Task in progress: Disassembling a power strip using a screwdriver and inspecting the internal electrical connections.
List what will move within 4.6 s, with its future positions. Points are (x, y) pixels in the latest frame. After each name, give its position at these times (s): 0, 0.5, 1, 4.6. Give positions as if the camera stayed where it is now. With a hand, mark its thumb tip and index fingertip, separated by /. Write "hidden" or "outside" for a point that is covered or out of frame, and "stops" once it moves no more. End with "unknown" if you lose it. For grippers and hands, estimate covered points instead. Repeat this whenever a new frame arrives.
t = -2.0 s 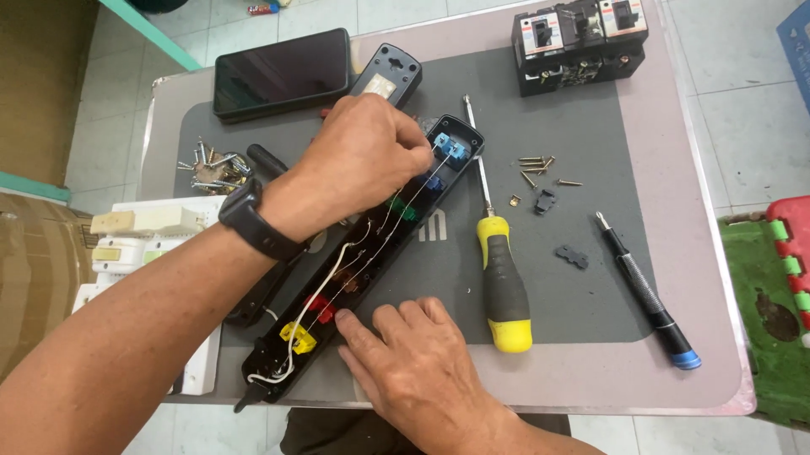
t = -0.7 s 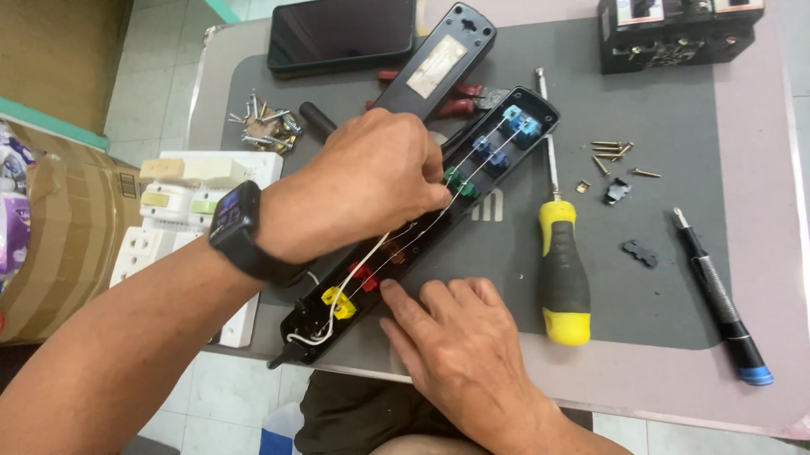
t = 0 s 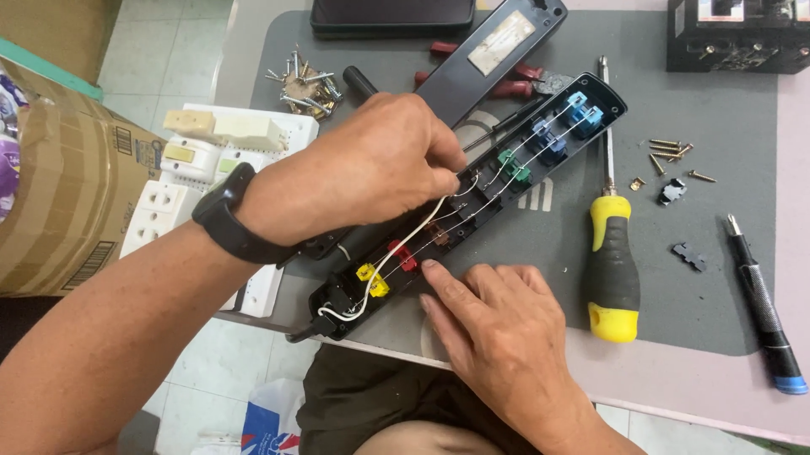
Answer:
open black power strip with coloured sockets and white wiring: (466, 210) (466, 210) (466, 210) (444, 204)
left hand: (454, 177)/(459, 178) (480, 181)/(445, 200) (492, 160)/(476, 191) (344, 319)/(318, 265)
right hand: (427, 292)/(429, 266) (433, 294)/(434, 269) (433, 298)/(436, 270) outside

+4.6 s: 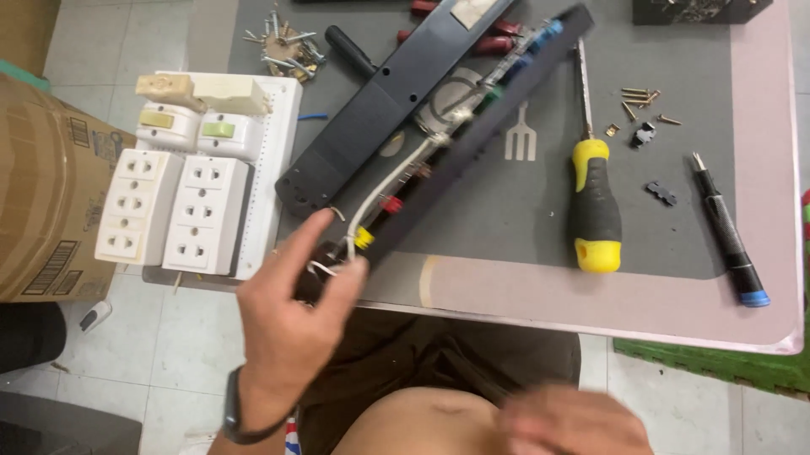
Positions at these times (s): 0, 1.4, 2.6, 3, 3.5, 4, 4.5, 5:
open black power strip with coloured sockets and white wiring: (445, 152) (478, 166) (466, 174) (479, 180) (468, 181) (468, 169) (448, 154) (455, 149)
left hand: (357, 266)/(326, 215) (390, 296)/(302, 247) (380, 298)/(292, 265) (384, 301)/(298, 261) (383, 302)/(325, 254) (368, 287)/(261, 261) (382, 263)/(307, 217) (327, 279)/(313, 253)
right hand: (505, 444)/(496, 427) (484, 189)/(477, 148) (489, 187)/(501, 134) (506, 192)/(511, 139) (495, 199)/(511, 162) (486, 183)/(492, 145) (437, 256)/(434, 236) (415, 251)/(405, 230)

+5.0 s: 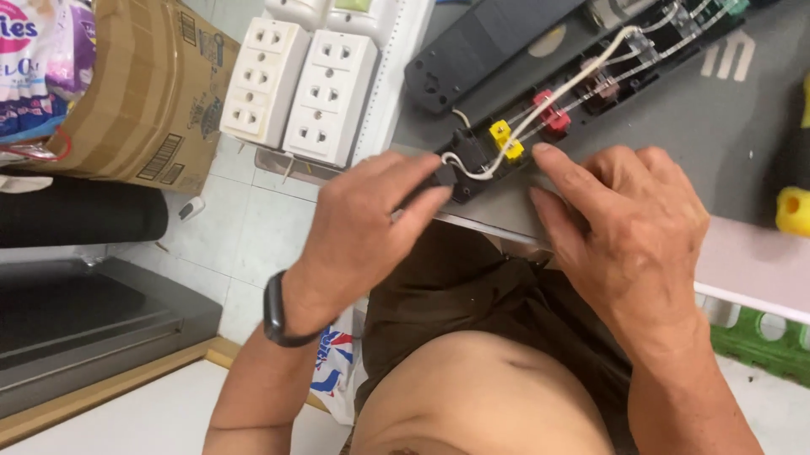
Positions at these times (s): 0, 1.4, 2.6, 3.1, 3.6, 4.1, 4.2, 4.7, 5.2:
left hand: (445, 192)/(436, 160) (538, 71)/(531, 91) (520, 82)/(527, 111) (528, 92)/(547, 101) (537, 106)/(578, 68) (476, 187)/(475, 139) (473, 187)/(476, 139) (459, 171)/(467, 150) (461, 159)/(471, 145)
right hand: (544, 181)/(543, 152) (565, 266)/(538, 246) (565, 174)/(567, 149) (566, 180)/(571, 151) (568, 182)/(580, 133) (569, 181)/(584, 138) (568, 179)/(583, 138) (560, 186)/(580, 136) (562, 184)/(580, 137)

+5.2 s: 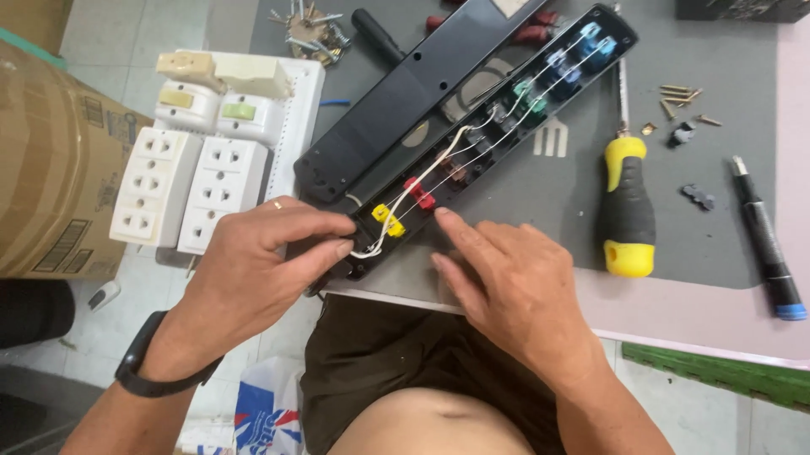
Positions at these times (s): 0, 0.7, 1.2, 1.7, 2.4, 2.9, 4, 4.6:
left hand: (345, 245)/(353, 231) (337, 242)/(353, 228) (380, 198)/(379, 213) (367, 206)/(384, 216) (356, 237)/(395, 234) (340, 244)/(374, 250) (304, 266)/(301, 233) (332, 262)/(329, 237)
right hand: (440, 254)/(443, 216) (441, 252)/(443, 213) (441, 252)/(444, 214) (440, 254)/(444, 214) (435, 215)/(400, 206) (448, 231)/(399, 208) (440, 227)/(398, 203) (439, 225)/(397, 206)

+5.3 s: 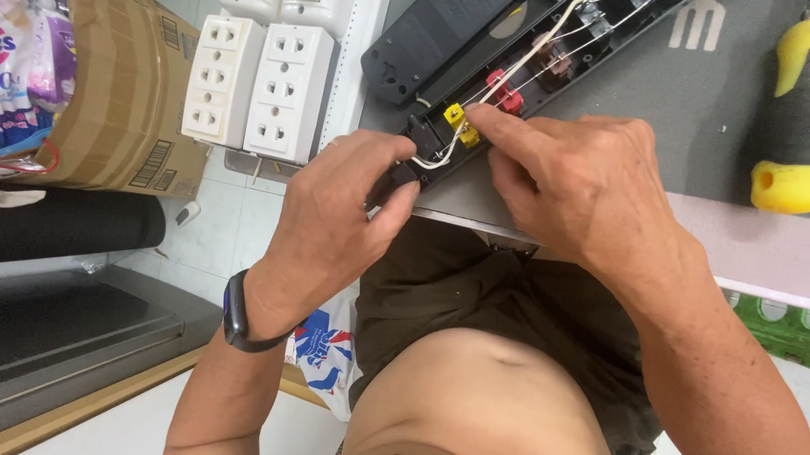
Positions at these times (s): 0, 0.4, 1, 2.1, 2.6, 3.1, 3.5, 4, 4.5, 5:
open black power strip with coloured sockets and white wiring: (592, 28) (595, 28) (554, 36) (605, 53) (597, 41) (591, 37) (587, 36) (587, 36) (587, 36) (568, 42)
left hand: (402, 182)/(408, 152) (428, 161)/(429, 126) (423, 174)/(416, 102) (431, 206)/(430, 131) (429, 187)/(393, 116) (405, 162)/(407, 160) (412, 193)/(425, 158) (390, 199)/(410, 129) (407, 187)/(393, 172) (372, 199)/(364, 185)
right hand: (522, 144)/(478, 120) (524, 143)/(479, 124) (645, 114)/(619, 99) (524, 165)/(517, 106) (497, 161)/(498, 151) (494, 149)/(496, 148) (494, 148)/(497, 145) (495, 152)/(499, 144) (495, 148)/(495, 141) (466, 176)/(462, 172)

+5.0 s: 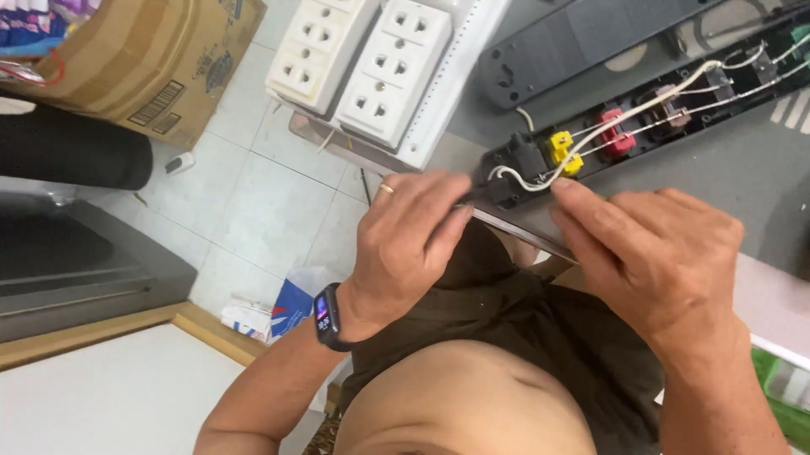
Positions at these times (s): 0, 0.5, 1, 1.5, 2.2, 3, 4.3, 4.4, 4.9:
left hand: (464, 199)/(463, 183) (452, 185)/(461, 188) (470, 185)/(471, 180) (486, 190)/(487, 183) (545, 151)/(550, 140) (558, 144)/(557, 135) (558, 160)/(561, 157) (550, 160)/(548, 165) (551, 170)/(565, 163)
right hand: (561, 197)/(563, 193) (539, 203)/(531, 195) (501, 210)/(502, 178) (507, 214)/(524, 174) (600, 202)/(624, 159) (609, 179)/(591, 136) (621, 169)/(592, 146) (624, 172)/(592, 147) (631, 207)/(594, 149)

